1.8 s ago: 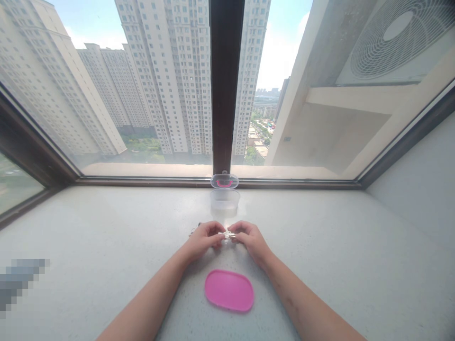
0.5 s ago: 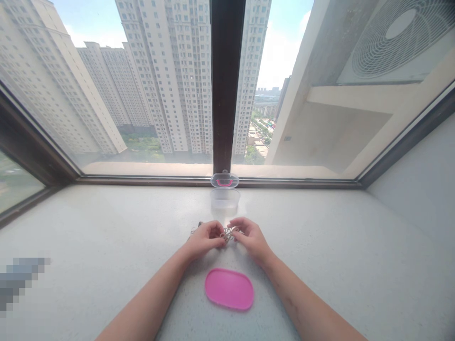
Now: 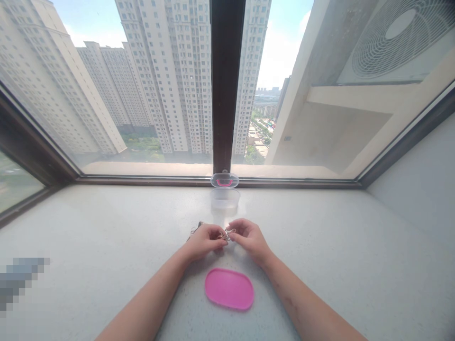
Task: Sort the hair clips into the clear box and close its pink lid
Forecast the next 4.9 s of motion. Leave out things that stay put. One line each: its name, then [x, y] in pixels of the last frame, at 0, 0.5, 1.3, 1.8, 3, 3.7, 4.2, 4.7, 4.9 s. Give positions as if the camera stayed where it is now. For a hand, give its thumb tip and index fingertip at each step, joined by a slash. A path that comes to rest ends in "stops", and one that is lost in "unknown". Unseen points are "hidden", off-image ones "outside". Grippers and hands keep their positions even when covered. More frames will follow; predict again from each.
silver ornamented hair clip: [224, 235] [223, 233] [221, 223] stops
silver ornamented hair clip: [229, 233] [227, 231] [235, 224] [232, 224] stops
left hand: [228, 244]/[226, 244] [229, 242]/[224, 243] [225, 230]/[225, 232] [225, 233]/[224, 233] [221, 239]/[221, 231] stops
right hand: [229, 236]/[231, 227] [227, 240]/[225, 237] [231, 229]/[235, 231] [229, 234]/[229, 230] stops

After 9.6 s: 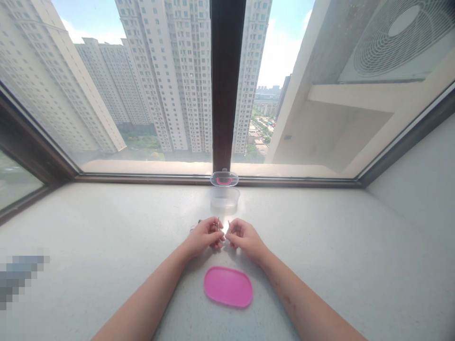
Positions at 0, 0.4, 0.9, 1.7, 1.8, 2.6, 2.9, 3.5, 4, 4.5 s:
silver ornamented hair clip: [229, 225] [228, 226] [225, 231] [225, 233] [224, 234] [225, 231] stops
right hand: [225, 236]/[232, 233] [225, 236]/[231, 233] [225, 236]/[232, 233] [222, 242]/[223, 230] stops

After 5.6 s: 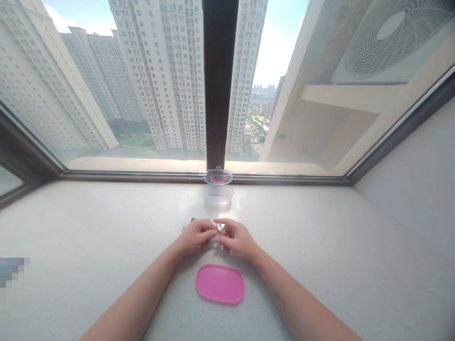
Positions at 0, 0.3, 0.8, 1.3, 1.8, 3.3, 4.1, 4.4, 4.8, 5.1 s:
silver ornamented hair clip: [216, 228] [214, 227] [214, 227] [214, 228] [215, 230] [216, 234] [215, 230] [215, 227] [216, 221] [208, 211]
silver ornamented hair clip: [220, 227] [221, 228] [220, 228] [219, 229] [219, 231] [219, 236] [217, 231] [218, 228] [218, 221] [210, 211]
left hand: [218, 232]/[218, 238] [218, 233]/[217, 232] [218, 234]/[218, 234] [217, 235]/[221, 224] [218, 239]/[221, 223] [218, 227]/[217, 230] [214, 229]/[216, 231] [212, 225]/[214, 225] [210, 221]/[210, 219] [202, 213]/[201, 211]
right hand: [216, 241]/[213, 223] [217, 240]/[214, 222] [214, 244]/[217, 226] [214, 241]/[212, 220] [214, 246]/[213, 219] [212, 253]/[214, 227] [215, 236]/[212, 235] [218, 234]/[214, 226] [223, 224]/[222, 216] [224, 221]/[223, 219]

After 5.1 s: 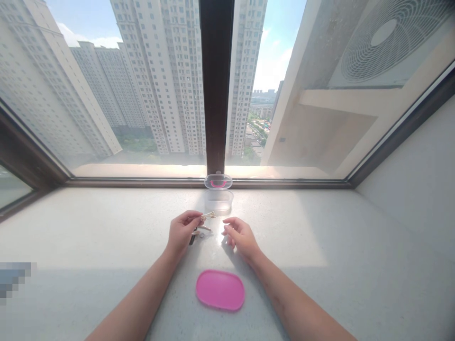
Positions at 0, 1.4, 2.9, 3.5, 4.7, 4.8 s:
silver ornamented hair clip: [208, 216] [218, 208] stops
silver ornamented hair clip: [210, 216] [218, 208] stops
slim beige hair clip: [205, 228] [205, 228] [216, 232] [224, 225] [229, 221] [228, 222]
slim beige hair clip: [200, 233] [200, 233] hidden [213, 227] [210, 222] [210, 222]
left hand: [202, 217]/[201, 215] [205, 199]/[209, 197] [212, 236]/[219, 236] [212, 230]/[216, 227] [214, 223]/[214, 229] [214, 223]/[214, 229]
right hand: [225, 226]/[224, 223] [224, 226]/[222, 225] [216, 247]/[216, 228] [227, 224]/[230, 223] [225, 224]/[221, 228] [224, 223]/[218, 228]

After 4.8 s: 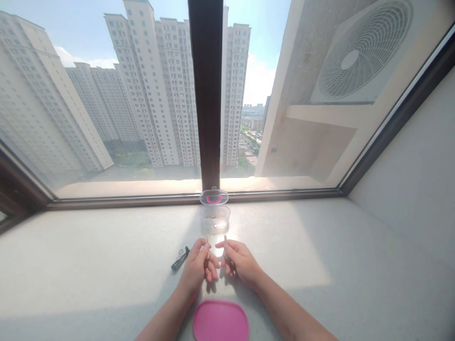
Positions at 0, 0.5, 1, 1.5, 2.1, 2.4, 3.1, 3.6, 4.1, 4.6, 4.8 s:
slim beige hair clip: [208, 242] [210, 241] [209, 243] [210, 243] [209, 238] [210, 237] [212, 239] [216, 239] stops
left hand: [212, 243]/[212, 250] [213, 246]/[215, 248] [214, 253]/[214, 248] [215, 253]/[216, 247] [213, 241]/[213, 243] [212, 240]/[213, 244] [215, 241]/[214, 248] [218, 245]/[219, 243] [219, 245]/[219, 247] stops
right hand: [223, 243]/[216, 248] [223, 243]/[216, 251] [227, 253]/[218, 249] [227, 258]/[218, 246] [222, 245]/[221, 244] [223, 243]/[221, 245] [221, 247]/[225, 252] stops

